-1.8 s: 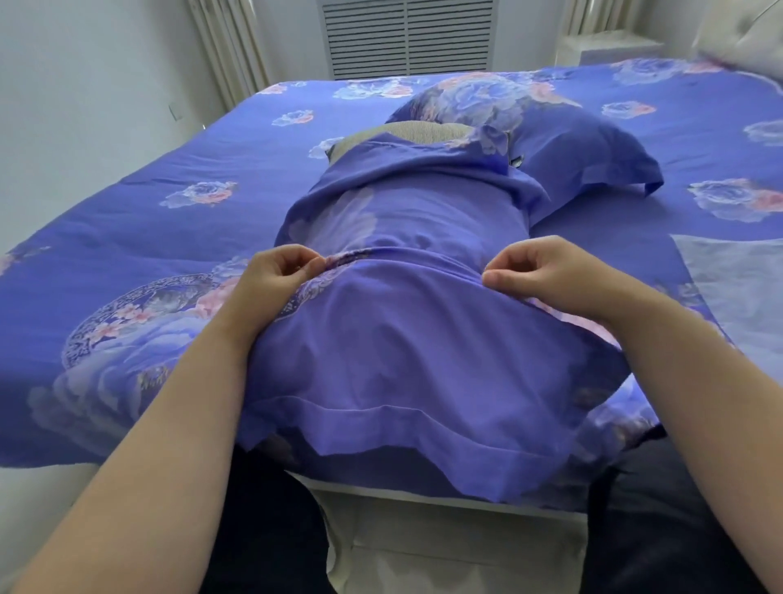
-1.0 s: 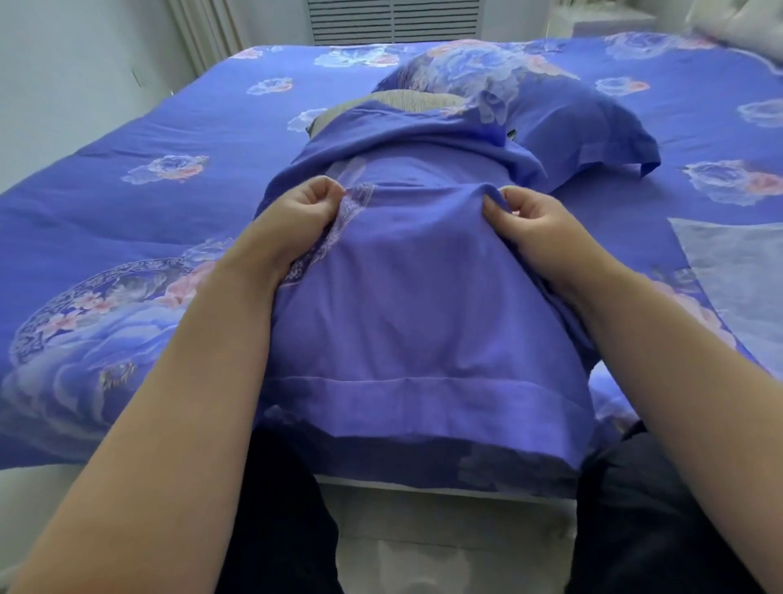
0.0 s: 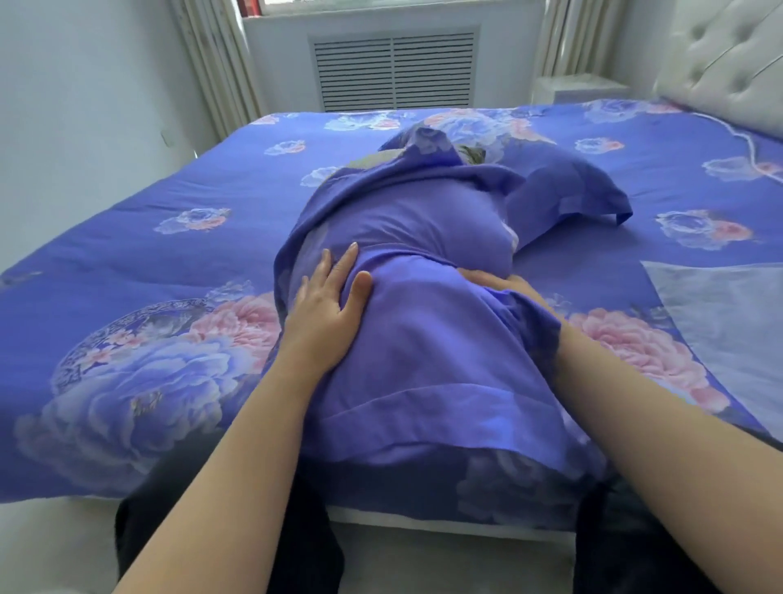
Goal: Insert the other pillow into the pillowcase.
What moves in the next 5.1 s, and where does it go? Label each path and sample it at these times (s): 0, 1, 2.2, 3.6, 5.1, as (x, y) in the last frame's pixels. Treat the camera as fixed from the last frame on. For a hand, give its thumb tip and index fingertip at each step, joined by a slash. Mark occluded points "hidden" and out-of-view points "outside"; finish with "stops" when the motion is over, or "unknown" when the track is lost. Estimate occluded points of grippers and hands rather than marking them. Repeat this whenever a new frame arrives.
purple floral pillowcase: (416, 288) (380, 312) (402, 302) (406, 294) (401, 290)
dark paisley patterned pillow: (385, 157) (339, 182) (380, 180) (387, 180) (375, 180)
left hand: (374, 273)/(363, 241) (323, 281)/(302, 288) (355, 380)/(340, 370) (367, 298)/(349, 309) (344, 280)/(318, 308)
right hand: (458, 270)/(454, 274) (369, 256)/(368, 249) (495, 331)/(494, 322) (455, 261)/(475, 287) (484, 273)/(488, 297)

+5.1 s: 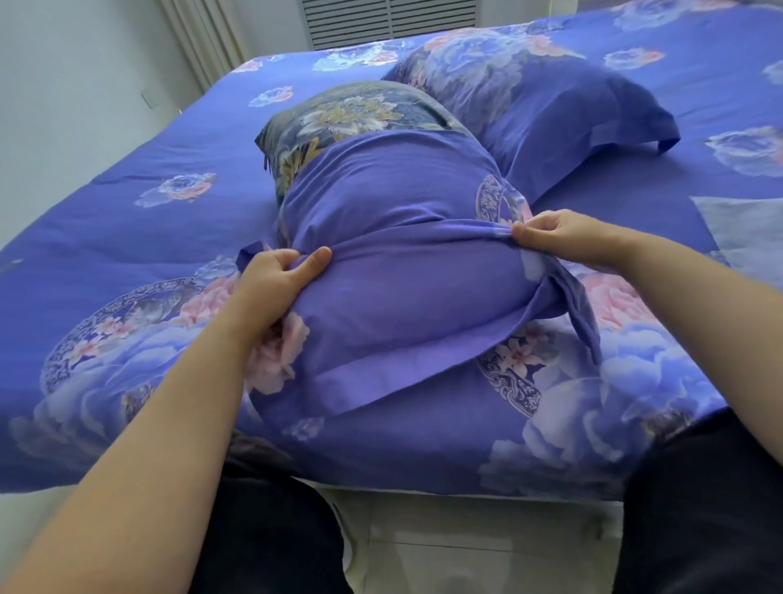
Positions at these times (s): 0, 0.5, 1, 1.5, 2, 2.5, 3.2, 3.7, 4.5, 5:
purple floral pillowcase: (404, 257) (405, 268) (429, 291) (414, 278) (417, 279) (414, 271) (400, 277) (406, 284) (410, 288) (441, 287)
dark paisley patterned pillow: (361, 120) (368, 119) (379, 129) (378, 132) (390, 132) (387, 126) (377, 136) (374, 134) (378, 137) (366, 132)
left hand: (334, 251)/(309, 285) (308, 249)/(307, 278) (434, 260)/(403, 245) (393, 224)/(378, 246) (394, 215)/(379, 246) (385, 225)/(366, 255) (342, 248)/(336, 250) (313, 286)/(294, 293) (295, 290)/(291, 308) (310, 248)/(331, 254)
right hand: (504, 230)/(509, 257) (503, 228)/(485, 252) (502, 253)/(518, 253) (463, 203)/(471, 230) (495, 235)/(491, 244) (466, 193)/(487, 218) (418, 227)/(432, 223) (481, 258)/(492, 250) (508, 240)/(517, 257) (519, 159)/(546, 195)

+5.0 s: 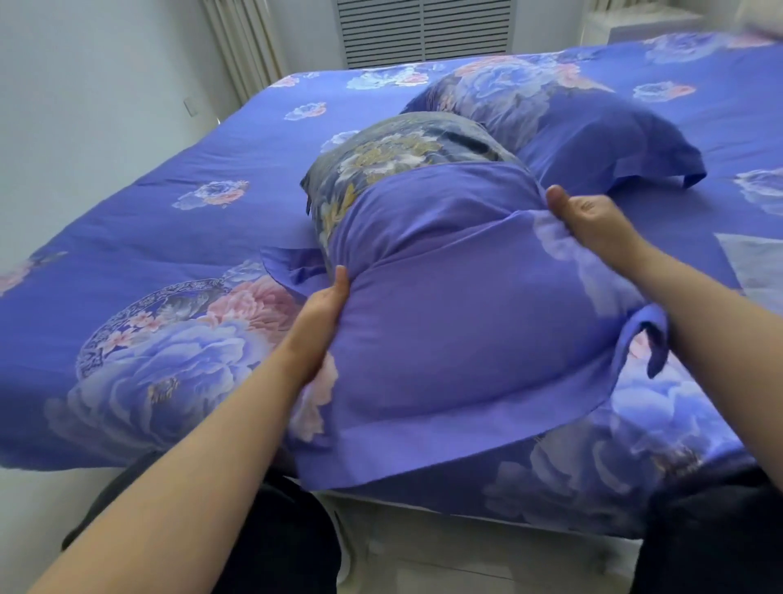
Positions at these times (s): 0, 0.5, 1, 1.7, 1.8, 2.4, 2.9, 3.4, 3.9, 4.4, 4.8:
purple floral pillowcase: (459, 306) (542, 331) (525, 328) (600, 279) (595, 278) (601, 272) (596, 271) (495, 272) (507, 300) (488, 332) (529, 307)
dark paisley patterned pillow: (398, 157) (420, 194) (415, 188) (385, 265) (388, 266) (387, 264) (380, 263) (257, 243) (248, 277) (253, 231) (261, 264)
left hand: (336, 261)/(355, 268) (471, 283)/(469, 323) (386, 238)/(374, 260) (513, 336)/(500, 353) (540, 328)/(524, 318) (530, 280)/(529, 293) (556, 265)/(537, 302) (346, 240)/(309, 282) (391, 255)/(365, 255) (481, 187)/(440, 207) (447, 197)/(425, 230)
right hand: (541, 189)/(567, 225) (568, 242)/(571, 237) (606, 348)/(612, 419) (683, 285)/(691, 298) (681, 281)/(683, 301) (684, 322)/(679, 335) (672, 254)/(649, 299) (679, 238)/(690, 272) (615, 243)/(662, 224) (442, 295)/(508, 291) (647, 156)/(632, 194)

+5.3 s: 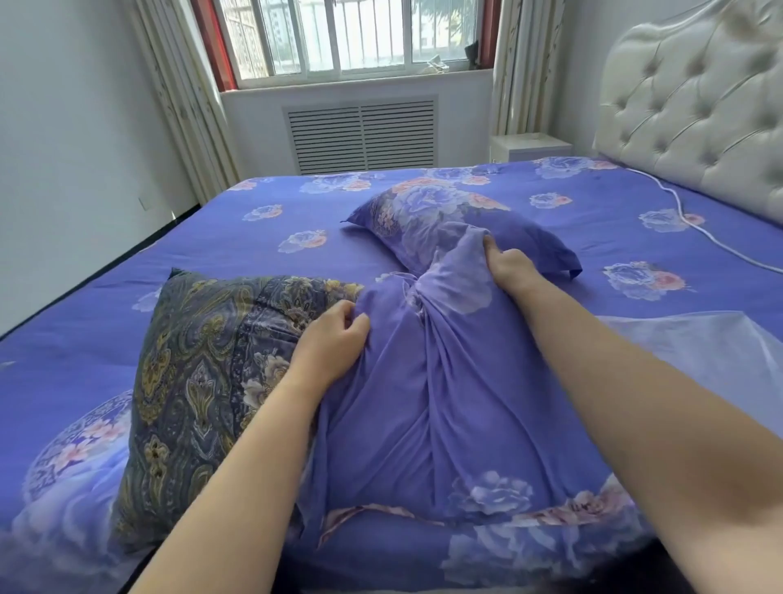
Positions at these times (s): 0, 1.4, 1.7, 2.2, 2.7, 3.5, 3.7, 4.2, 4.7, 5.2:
purple floral pillowcase: (440, 392) (416, 365) (420, 369) (409, 378) (412, 375) (411, 390) (420, 391) (430, 328) (402, 238) (408, 343)
dark paisley patterned pillow: (220, 374) (195, 455) (232, 445) (206, 392) (186, 409) (176, 414) (193, 414) (134, 380) (149, 326) (409, 514)
left hand: (366, 314)/(360, 329) (230, 241)/(207, 283) (248, 260)/(227, 280) (284, 317)/(283, 321) (246, 371)/(252, 376) (240, 417)/(227, 405) (374, 478)/(339, 398) (291, 289)/(298, 259) (291, 216)/(308, 213) (324, 309)/(305, 312)
right hand: (491, 230)/(487, 265) (581, 197)/(563, 248) (547, 206)/(559, 234) (411, 324)/(434, 307) (546, 353)/(561, 378) (571, 359)/(583, 382) (568, 369)/(568, 376) (659, 249)/(628, 261) (476, 103)/(508, 56) (379, 326)/(387, 299)

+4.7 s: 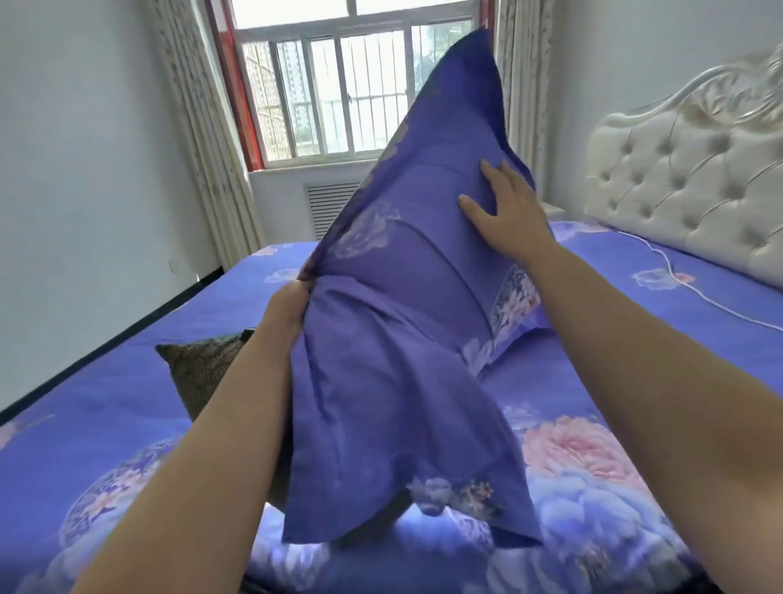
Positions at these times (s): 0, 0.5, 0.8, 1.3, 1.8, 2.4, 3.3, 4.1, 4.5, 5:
purple floral pillowcase: (410, 300) (417, 392) (405, 393) (411, 382) (395, 410) (366, 344) (361, 365) (384, 392) (382, 408) (387, 423)
dark paisley patterned pillow: (208, 374) (421, 559) (460, 535) (473, 576) (479, 555) (421, 473) (391, 492) (389, 512) (389, 512) hidden
left hand: (321, 284)/(334, 282) (342, 362)/(324, 365) (381, 384)/(375, 376) (373, 377)/(371, 402) (346, 406)/(328, 432) (349, 354)/(320, 348) (330, 461)/(323, 472) (286, 503)/(293, 482) (211, 485)/(269, 472) (250, 535)/(228, 514)
right hand: (465, 199)/(488, 165) (391, 376)/(398, 353) (411, 389)/(416, 356) (405, 389)/(438, 407) (454, 386)/(490, 409) (407, 351)/(433, 334) (417, 417)/(424, 421) (483, 469)/(461, 452) (470, 484)/(451, 481) (476, 506)/(461, 516)

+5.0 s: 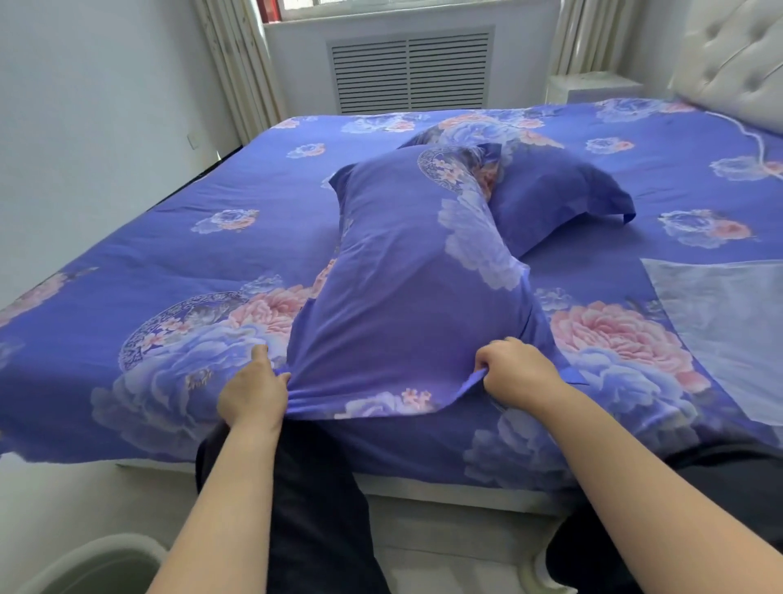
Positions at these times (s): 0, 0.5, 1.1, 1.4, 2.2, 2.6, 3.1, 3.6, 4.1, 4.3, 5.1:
purple floral pillowcase: (416, 288) (427, 285) (425, 281) (399, 242) (433, 263) (436, 255) (313, 193) (277, 205) (386, 216) (392, 215) (384, 222)
dark paisley patterned pillow: hidden hidden hidden hidden hidden hidden (344, 256) (301, 288) (405, 300) (411, 303) (430, 307)
left hand: (283, 374)/(263, 356) (440, 369)/(415, 298) (433, 360)/(412, 314) (439, 277)/(446, 250) (395, 328)/(347, 298) (355, 371)/(356, 348) (321, 284)/(276, 269) (242, 332)/(259, 284) (332, 361)/(355, 316) (324, 325)/(342, 306) (311, 294)/(311, 305)
right hand: (499, 368)/(482, 375) (535, 308)/(541, 337) (568, 355)/(562, 348) (472, 241)/(467, 220) (511, 266)/(510, 289) (473, 259)/(479, 269) (400, 294)/(416, 318) (356, 316)/(364, 315) (442, 261)/(462, 222) (358, 301)/(365, 270) (362, 286)/(366, 272)

